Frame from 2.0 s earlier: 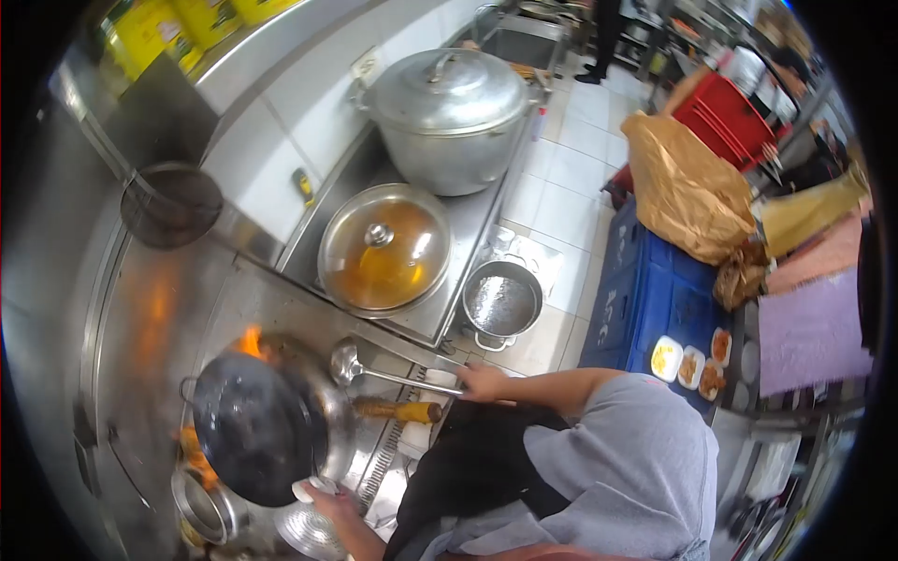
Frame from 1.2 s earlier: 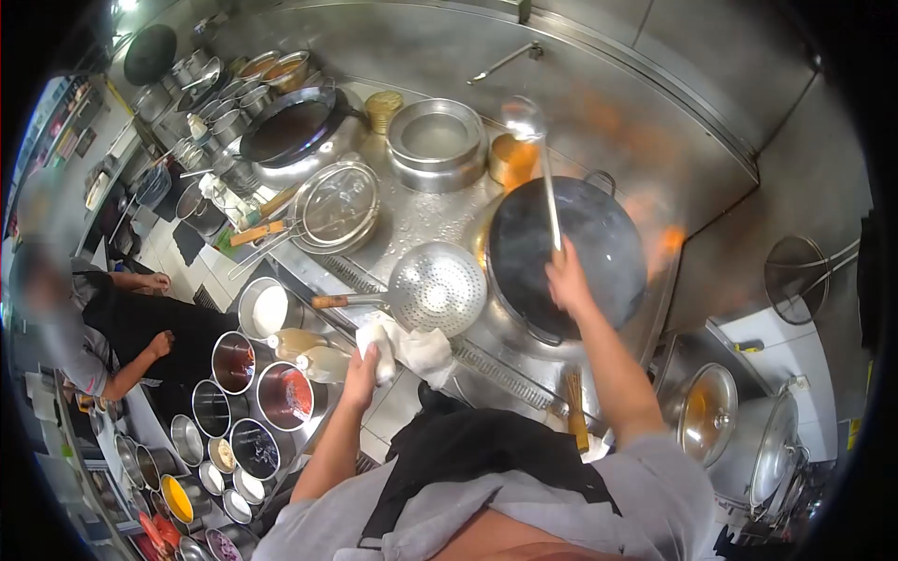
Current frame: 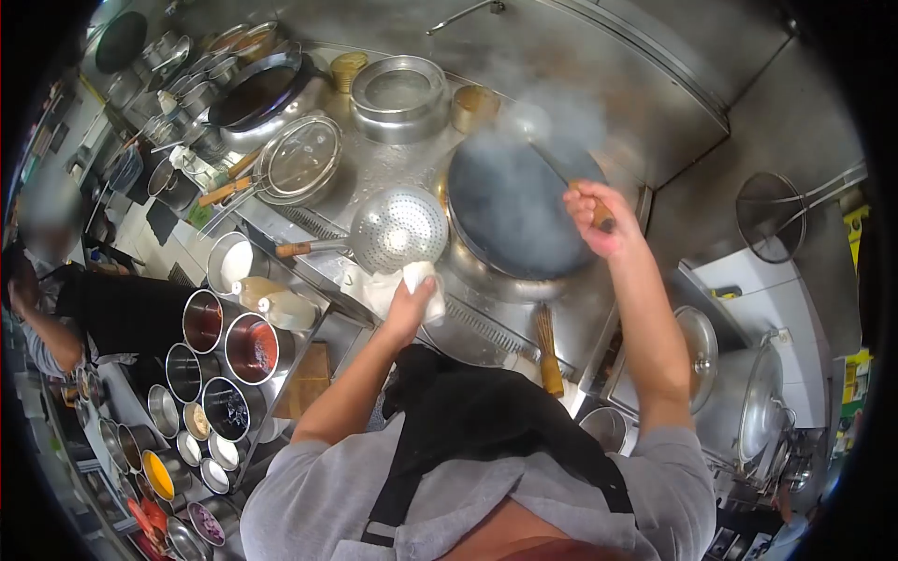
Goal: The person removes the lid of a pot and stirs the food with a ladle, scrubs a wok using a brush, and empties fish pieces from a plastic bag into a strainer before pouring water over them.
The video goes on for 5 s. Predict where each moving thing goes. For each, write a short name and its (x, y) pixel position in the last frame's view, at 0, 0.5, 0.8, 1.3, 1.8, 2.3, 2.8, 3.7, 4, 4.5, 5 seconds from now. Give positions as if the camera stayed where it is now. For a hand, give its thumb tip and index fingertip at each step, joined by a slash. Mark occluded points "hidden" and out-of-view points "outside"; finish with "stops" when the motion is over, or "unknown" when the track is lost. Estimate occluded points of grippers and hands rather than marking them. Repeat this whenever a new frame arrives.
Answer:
wok ladle with wooden grip: (561, 171) (650, 277) (626, 303) (597, 332) (589, 345) (579, 359) stops
folded white cloth: (424, 288) (483, 285) (503, 267) (450, 219) (449, 213) (449, 202) (440, 198) (440, 206) (441, 204) stops
bamboo wok brush: (547, 352) (547, 352) (547, 352) (547, 352) (557, 357) (510, 157) (554, 189) (517, 174) (496, 221) (489, 193) (514, 177)
left hand: (432, 279)/(432, 272) (477, 270)/(490, 281) (512, 263)/(491, 266) (456, 220)/(439, 216) (459, 223)/(435, 216) (453, 210)/(443, 200) (445, 207)/(430, 202) (450, 226)/(425, 208) (454, 206)/(431, 204) (451, 216)/(430, 205) (453, 219)/(431, 204)
right hand: (581, 186)/(581, 188) (615, 368)/(634, 336) (595, 382)/(609, 360) (575, 391)/(581, 379) (562, 377)/(558, 369) (515, 172)/(524, 166) (557, 201)/(563, 198) (521, 191)/(527, 178) (500, 225)/(499, 216) (490, 199)/(496, 196) (512, 189)/(518, 180)

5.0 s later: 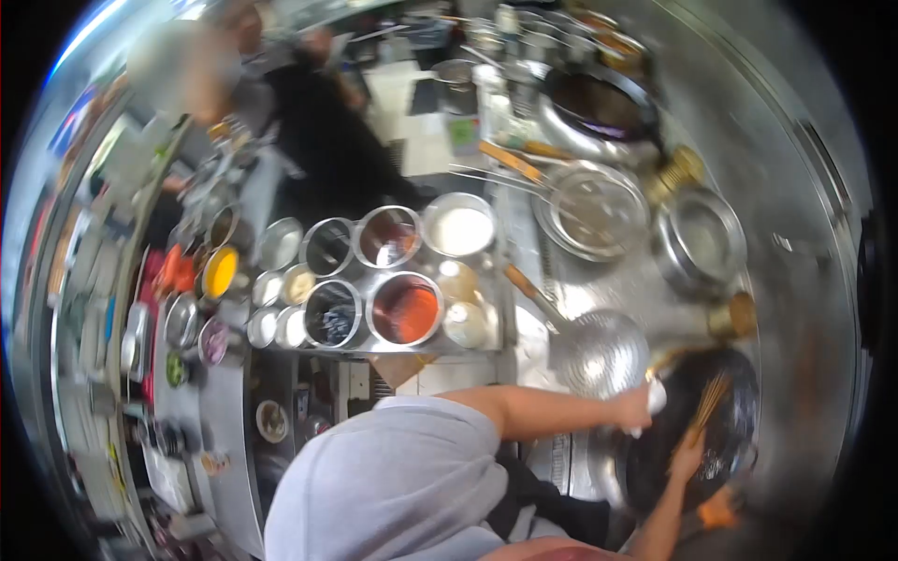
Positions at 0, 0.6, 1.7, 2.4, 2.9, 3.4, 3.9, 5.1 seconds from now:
black wok: (692, 431) (694, 430) (696, 430) (693, 424) (690, 430) (693, 431) (690, 434) (696, 456)
folded white cloth: (654, 400) (652, 400) (651, 404) (652, 407) (645, 403) (650, 403) (652, 402) (696, 450)
bamboo wok brush: (702, 418) (695, 404) (651, 473) (723, 414) (724, 428) (725, 466) (693, 394) outside
left hand: (644, 419)/(645, 383) (644, 417)/(642, 388) (645, 421)/(643, 388) (647, 424)/(644, 392) (640, 418)/(641, 392) (647, 415)/(651, 403) (644, 414)/(650, 404) (678, 467)/(684, 430)
right hand: (692, 432)/(702, 426) (680, 425)/(694, 420) (649, 491)/(654, 476) (708, 425)/(710, 426) (715, 450)/(725, 447) (717, 488)/(730, 480) (684, 423)/(696, 419) outside

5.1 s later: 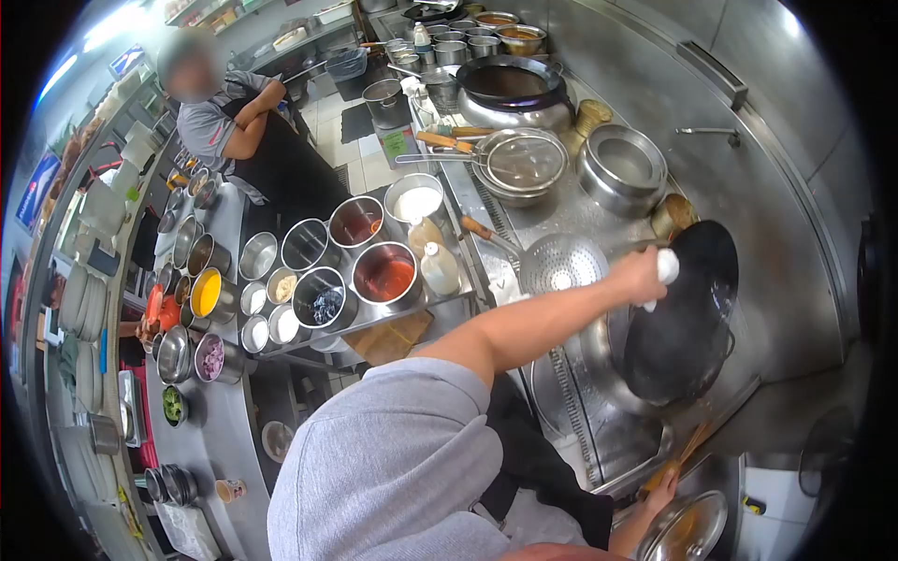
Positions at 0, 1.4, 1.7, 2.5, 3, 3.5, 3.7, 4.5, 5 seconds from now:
folded white cloth: (665, 269) (600, 303) (540, 272) (529, 326) hidden hidden hidden hidden hidden
bamboo wok brush: (682, 456) (616, 445) (595, 466) stops
long steel soup ladle: hidden hidden (635, 479) (575, 554) outside outside outside hidden hidden
large aluminium pot lid: outside outside outside outside outside outside outside outside (509, 560)
left hand: (659, 291)/(648, 264) (596, 311)/(592, 314) (534, 283)/(545, 271) (528, 477)/(549, 458) (522, 522)/(535, 509) unknown
right hand: (673, 469)/(677, 464) (594, 455)/(604, 454) (553, 514)/(571, 520) outside outside outside outside outside unknown

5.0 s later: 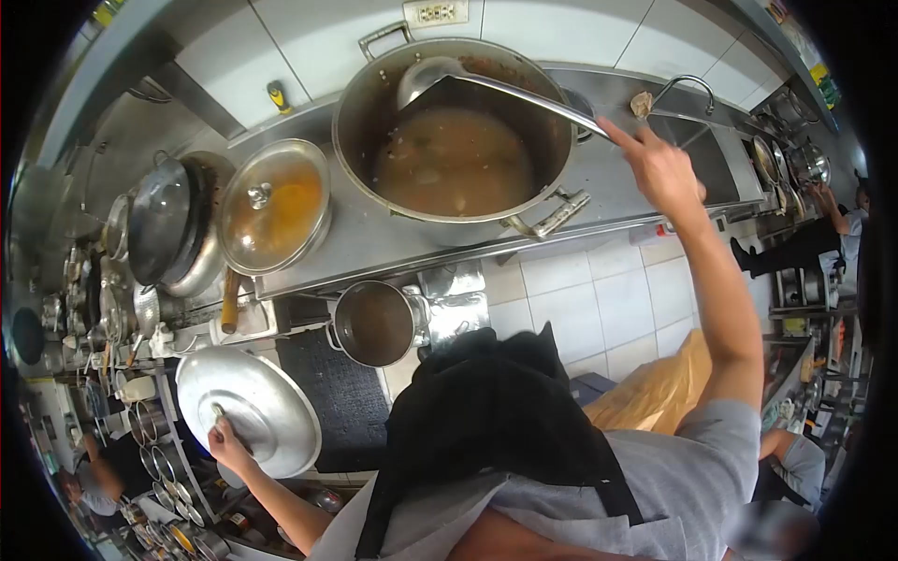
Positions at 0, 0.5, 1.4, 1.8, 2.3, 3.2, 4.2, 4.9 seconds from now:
long steel soup ladle: (505, 88) (472, 100) (510, 104) (516, 106) (526, 108) (529, 119) (474, 103) (457, 106)
large aluminium pot lid: (248, 412) (297, 440) (306, 416) (313, 409) (324, 411) (326, 418) (324, 412) (340, 424)
left hand: (222, 419)/(226, 428) (268, 444)/(277, 458) (280, 416)/(283, 420) (286, 406)/(291, 417) (297, 409)/(302, 415) (298, 415)/(303, 422) (300, 413)/(304, 423) (315, 425)/(319, 438)
right hand: (641, 156)/(607, 118) (580, 105)/(532, 91) (591, 88)/(559, 81) (592, 74)/(557, 73) (586, 71)/(559, 77) (594, 77)/(564, 79) (592, 108)/(537, 92) (545, 98)/(508, 85)

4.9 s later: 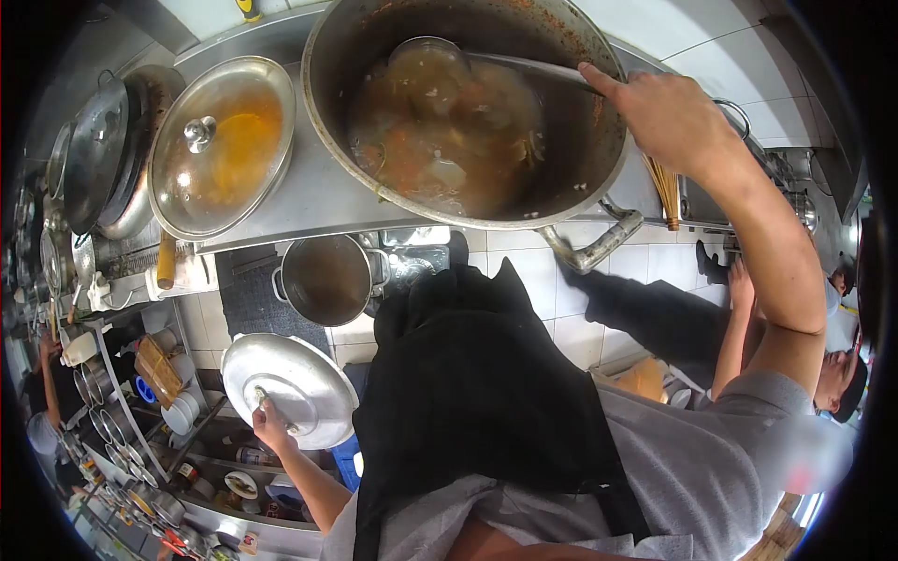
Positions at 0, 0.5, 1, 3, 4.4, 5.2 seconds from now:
long steel soup ladle: (512, 62) (511, 93) (519, 138) hidden (516, 287) (187, 162)
large aluminium pot lid: (289, 391) (285, 387) (283, 379) hidden (510, 98) hidden
left hand: (265, 400)/(270, 415) (261, 393)/(266, 405) (261, 386)/(261, 391) unknown
right hand: (638, 102)/(592, 62) (662, 119)/(610, 84) (677, 168)/(632, 124) unknown

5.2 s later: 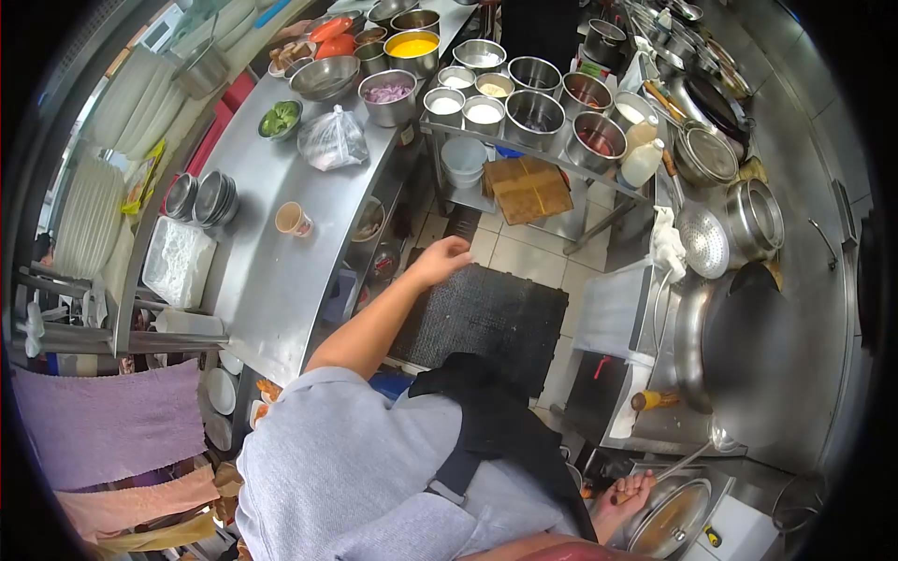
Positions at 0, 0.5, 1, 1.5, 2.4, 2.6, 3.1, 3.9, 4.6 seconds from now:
long steel soup ladle: (683, 464) (686, 447) (645, 451) (630, 454) (646, 455) (646, 455) (646, 455) hidden hidden
plastic bag of fish pieces: (333, 140) (333, 140) (343, 146) (343, 140) (673, 176) (703, 212) (739, 245) (721, 238) (693, 230)
perforated steel strainer with wooden handle: (702, 240) (702, 240) (702, 240) (702, 240) (702, 240) (702, 240) hidden hidden (721, 245)
left hand: (473, 258)/(469, 247) (384, 197)/(369, 183) (353, 120)/(327, 104) (350, 116)/(337, 104) (682, 143)/(676, 131) (723, 184)/(721, 177) (745, 225)/(741, 218) (725, 234)/(728, 232) (718, 208)/(725, 211)
right hand: (647, 478)/(649, 472) (620, 439)/(622, 443) (592, 418)/(607, 426) (596, 409)/(609, 419) (603, 464)/(605, 460) (624, 446)/(621, 445) (735, 240)/(739, 242) (735, 248)/(738, 251) (712, 282)/(716, 285)

